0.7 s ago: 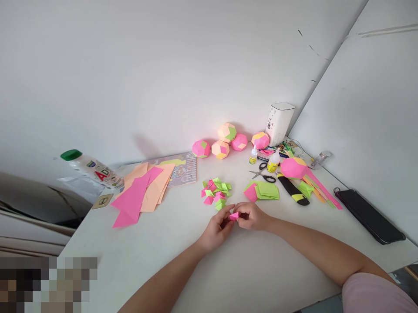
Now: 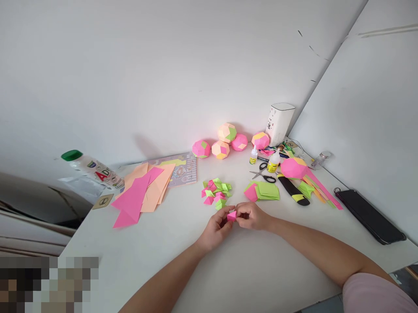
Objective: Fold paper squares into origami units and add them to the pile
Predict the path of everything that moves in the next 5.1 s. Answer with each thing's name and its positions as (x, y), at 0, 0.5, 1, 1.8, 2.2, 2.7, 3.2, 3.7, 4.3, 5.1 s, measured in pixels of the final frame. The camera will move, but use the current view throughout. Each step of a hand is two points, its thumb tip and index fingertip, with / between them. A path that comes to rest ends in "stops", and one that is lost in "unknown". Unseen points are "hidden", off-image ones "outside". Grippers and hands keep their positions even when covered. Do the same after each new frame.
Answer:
pink origami unit: (232, 215) (234, 211) (232, 210) (232, 210) (231, 210) (231, 211) (232, 212) (230, 212) (223, 215) (221, 212)
left hand: (233, 221)/(235, 208) (230, 217)/(232, 205) (228, 213)/(230, 204) (227, 208)/(227, 210) (229, 210)/(227, 208) (229, 210)/(230, 212) (230, 211)/(230, 210) (264, 280)/(272, 252) (267, 292)/(270, 242) (267, 288)/(270, 240)
right hand: (239, 220)/(242, 223) (239, 216)/(244, 219) (239, 213)/(234, 206) (236, 211)/(231, 212) (235, 211)/(234, 213) (236, 211)/(234, 214) (235, 212)/(233, 215) (234, 210)/(236, 216) (229, 211)/(229, 216) (229, 210)/(231, 208)

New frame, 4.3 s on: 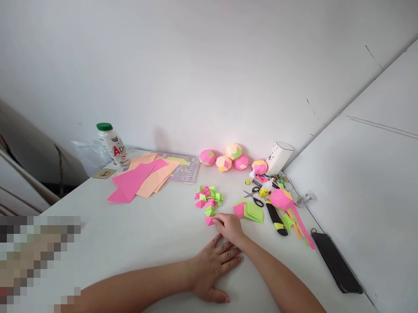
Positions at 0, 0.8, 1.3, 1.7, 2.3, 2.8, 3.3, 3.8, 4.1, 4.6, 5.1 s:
green paper square: (253, 211) (253, 211) (253, 211) (253, 211) (253, 211) (250, 209) (225, 230) (225, 232) stops
left hand: (230, 305)/(245, 258) (231, 301)/(245, 256) (231, 297)/(244, 256) (230, 297)/(243, 257) (224, 286)/(243, 263) (225, 250)/(234, 251) (223, 227)/(232, 230) (226, 232)/(226, 244) (228, 240)/(227, 239) (227, 240)/(228, 235) (224, 227)/(223, 237)
right hand: (215, 219)/(214, 225) (215, 220)/(217, 219) (217, 218)/(215, 218) (218, 219)/(215, 220) (247, 206)/(250, 205) (252, 207)/(251, 212) (231, 237)/(225, 237) (228, 238)/(229, 242) (228, 235)/(232, 243) (228, 236)/(229, 240) (232, 237)/(228, 227)

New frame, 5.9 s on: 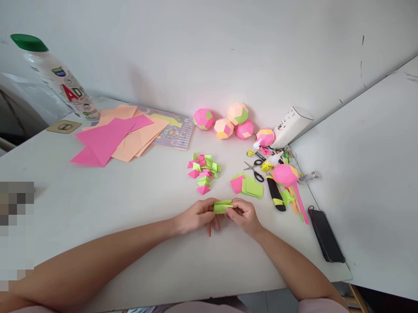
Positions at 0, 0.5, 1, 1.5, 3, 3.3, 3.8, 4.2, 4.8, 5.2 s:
left hand: (221, 214)/(225, 211) (224, 213)/(224, 215) (224, 213)/(225, 217) (224, 213)/(223, 218) (226, 216)/(220, 223) (225, 217)/(218, 223) (225, 216)/(219, 223) (224, 210)/(218, 215) (224, 219)/(220, 221) (223, 215)/(218, 215)
right hand: (227, 209)/(229, 216) (226, 209)/(227, 200) (227, 209)/(228, 213) (225, 212)/(228, 214) (226, 211)/(229, 215) (226, 215)/(227, 216) (226, 220)/(226, 219) (231, 214)/(232, 215) (226, 217)/(226, 216) (228, 215)/(227, 214)

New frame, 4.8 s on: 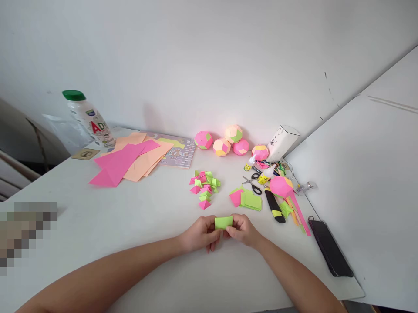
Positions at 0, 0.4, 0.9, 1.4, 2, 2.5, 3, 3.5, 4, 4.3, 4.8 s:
left hand: (224, 231)/(220, 234) (223, 227)/(218, 228) (223, 221)/(218, 224) (221, 215)/(217, 226) (220, 214)/(219, 226) (221, 215)/(220, 227) (220, 217)/(220, 228) (223, 222)/(221, 226) (223, 221)/(221, 222) (220, 221)/(219, 225) (221, 218)/(220, 227)

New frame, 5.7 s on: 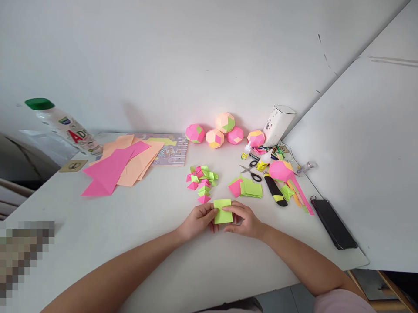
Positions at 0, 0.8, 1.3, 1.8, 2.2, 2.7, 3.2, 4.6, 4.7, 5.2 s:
left hand: (220, 209)/(223, 214) (219, 213)/(224, 212) (222, 216)/(226, 215) (225, 218)/(225, 218) (224, 217)/(223, 219) (224, 215)/(223, 218) (221, 212)/(220, 214) (224, 217)/(220, 219) (224, 219)/(220, 220) (221, 215)/(219, 219)
right hand: (225, 231)/(222, 212) (227, 223)/(222, 214) (227, 218)/(226, 219) (227, 216)/(227, 219) (226, 215)/(227, 218) (226, 215)/(227, 218) (227, 212)/(226, 208) (225, 215)/(226, 217) (225, 216)/(226, 218) (232, 212)/(234, 213)

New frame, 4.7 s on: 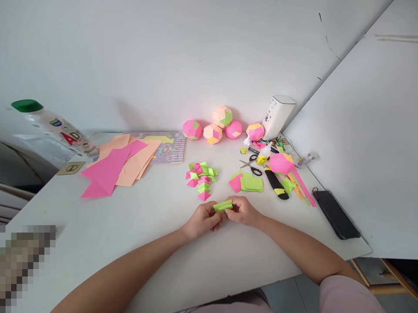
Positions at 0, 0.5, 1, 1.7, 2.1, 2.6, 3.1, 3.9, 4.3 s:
green paper square: (223, 205) (220, 204) (223, 205) (227, 203) (230, 199) (223, 202) (221, 202) (221, 211) (223, 212)
left hand: (225, 214)/(221, 216) (222, 211)/(220, 215) (222, 215)/(221, 215) (220, 213)/(217, 214) (219, 209)/(213, 212) (222, 209)/(220, 214) (222, 210)/(222, 211) (219, 205)/(217, 199) (218, 204)/(219, 204)
right hand: (226, 212)/(227, 213) (232, 207)/(235, 208) (226, 211)/(227, 211) (230, 209)/(230, 209) (231, 205)/(232, 208) (227, 209)/(229, 211) (230, 202)/(232, 211) (227, 214)/(223, 214) (225, 216)/(221, 213)

